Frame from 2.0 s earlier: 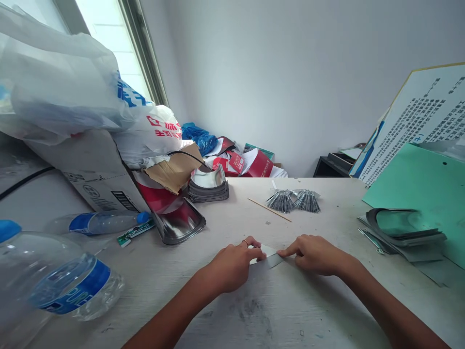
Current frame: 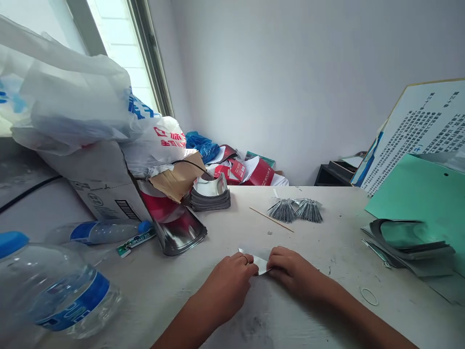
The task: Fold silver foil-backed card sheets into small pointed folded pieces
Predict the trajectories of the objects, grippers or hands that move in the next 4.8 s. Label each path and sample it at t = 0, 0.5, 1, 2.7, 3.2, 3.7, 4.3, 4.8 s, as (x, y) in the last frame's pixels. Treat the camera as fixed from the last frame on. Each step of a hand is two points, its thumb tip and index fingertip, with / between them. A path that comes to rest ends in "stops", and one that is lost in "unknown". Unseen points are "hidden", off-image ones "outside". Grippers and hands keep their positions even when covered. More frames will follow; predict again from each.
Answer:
left hand: (245, 281)/(259, 278) (245, 285)/(259, 279) (240, 290)/(259, 276) (252, 278)/(261, 283) (246, 281)/(258, 284) (252, 288)/(264, 281) (256, 291)/(265, 273) (253, 292)/(265, 271)
right hand: (272, 270)/(268, 275) (275, 271)/(272, 274) (270, 265)/(269, 269) (268, 263)/(277, 267) stops

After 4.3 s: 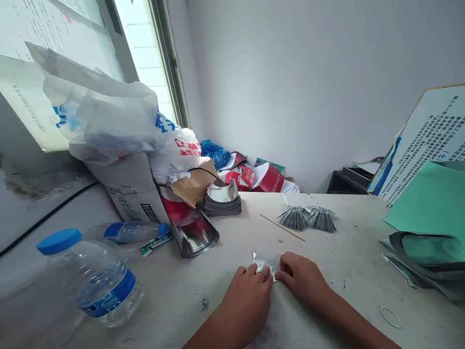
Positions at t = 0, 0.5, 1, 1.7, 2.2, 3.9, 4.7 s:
small folded silver foil sheet: (265, 267) (266, 265) (264, 263) (263, 265) (265, 266) (274, 272) (297, 315)
left hand: (267, 298)/(277, 281) (264, 299)/(276, 279) (272, 314)/(278, 280) (264, 309)/(278, 284) (259, 297)/(270, 295) (259, 284)/(270, 298) (273, 312)/(286, 327)
right hand: (280, 274)/(286, 277) (282, 273)/(285, 275) (279, 275)/(274, 282) (283, 283)/(275, 290) (283, 290)/(274, 291) (299, 277)/(284, 281) (292, 279)/(294, 276)

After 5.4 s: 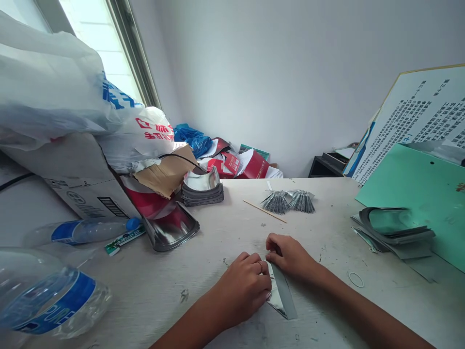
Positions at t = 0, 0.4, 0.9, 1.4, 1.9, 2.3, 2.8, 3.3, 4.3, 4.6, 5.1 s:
left hand: (270, 292)/(267, 296) (269, 292)/(270, 284) (274, 303)/(269, 294) (270, 298)/(266, 292) (269, 296)/(266, 289) (269, 298)/(266, 289) (268, 300)/(267, 289) (270, 301)/(269, 292) (270, 306)/(267, 296) (271, 305)/(269, 293) (273, 297)/(268, 293)
right hand: (271, 255)/(271, 252) (274, 254)/(269, 250) (277, 256)/(271, 254) (273, 256)/(269, 255) (272, 254)/(268, 257) (273, 255)/(269, 257) (274, 258)/(269, 260) (275, 258)/(269, 262) (281, 257)/(268, 262) (279, 257)/(269, 262) (281, 261)/(271, 266)

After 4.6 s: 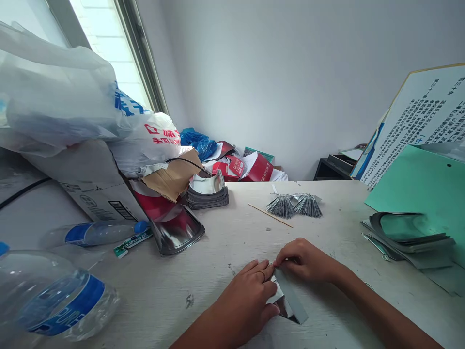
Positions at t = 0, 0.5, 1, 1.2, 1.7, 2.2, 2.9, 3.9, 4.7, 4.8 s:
small folded silver foil sheet: (286, 296) (285, 294) (278, 285) (272, 273) (269, 276) (267, 274) (264, 273) stops
left hand: (278, 314)/(276, 301) (280, 305)/(274, 301) (274, 293)/(267, 287) (266, 279)/(262, 280) (266, 278)/(263, 277) (263, 279)/(264, 275) (266, 285)/(263, 276) stops
right hand: (285, 263)/(275, 268) (288, 267)/(277, 272) (292, 274)/(284, 277) (295, 302)/(278, 276) (280, 279)/(274, 280) (282, 284)/(273, 289) (277, 289)/(275, 294) (273, 287)/(274, 288) (274, 283)/(275, 285) (275, 283)/(275, 284)

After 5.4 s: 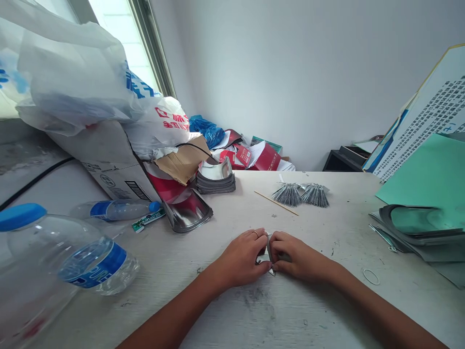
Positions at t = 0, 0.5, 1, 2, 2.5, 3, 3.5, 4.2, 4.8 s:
left hand: (268, 266)/(269, 258) (269, 266)/(266, 258) (269, 264)/(264, 258) (269, 264)/(265, 257) (270, 265)/(264, 258) (271, 266)/(264, 257) (269, 270)/(270, 253) (261, 273)/(271, 259) (254, 262)/(269, 238)
right hand: (278, 266)/(277, 266) (280, 263)/(277, 267) (282, 260)/(285, 261) (279, 275)/(286, 262) (278, 274)/(283, 262) (286, 260)/(286, 258) (281, 244)/(270, 237) (281, 247)/(271, 245) (281, 248)/(277, 255)

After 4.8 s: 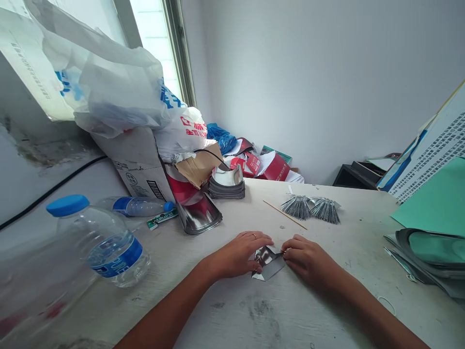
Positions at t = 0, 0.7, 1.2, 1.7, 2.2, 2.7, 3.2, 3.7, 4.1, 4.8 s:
small folded silver foil sheet: (269, 263) (269, 251) (267, 249) (267, 251) (271, 243) (274, 247) (277, 244) (278, 242) (275, 238) (277, 236)
left hand: (260, 270)/(277, 246) (258, 249)/(259, 251) (257, 254)/(258, 260) (255, 263)/(258, 260) (260, 253)/(261, 247) (261, 251)/(259, 250) (264, 249)/(265, 252) (264, 241)/(270, 240) (261, 235)/(268, 237) (261, 238)/(271, 236)
right hand: (289, 259)/(284, 266) (281, 261)/(287, 268) (279, 260)/(283, 264) (280, 258)/(281, 261) (282, 254)/(281, 252) (293, 255)/(284, 254) (289, 254)/(287, 258) (283, 257)/(287, 256) (288, 248)/(287, 254) (294, 245)/(287, 246)

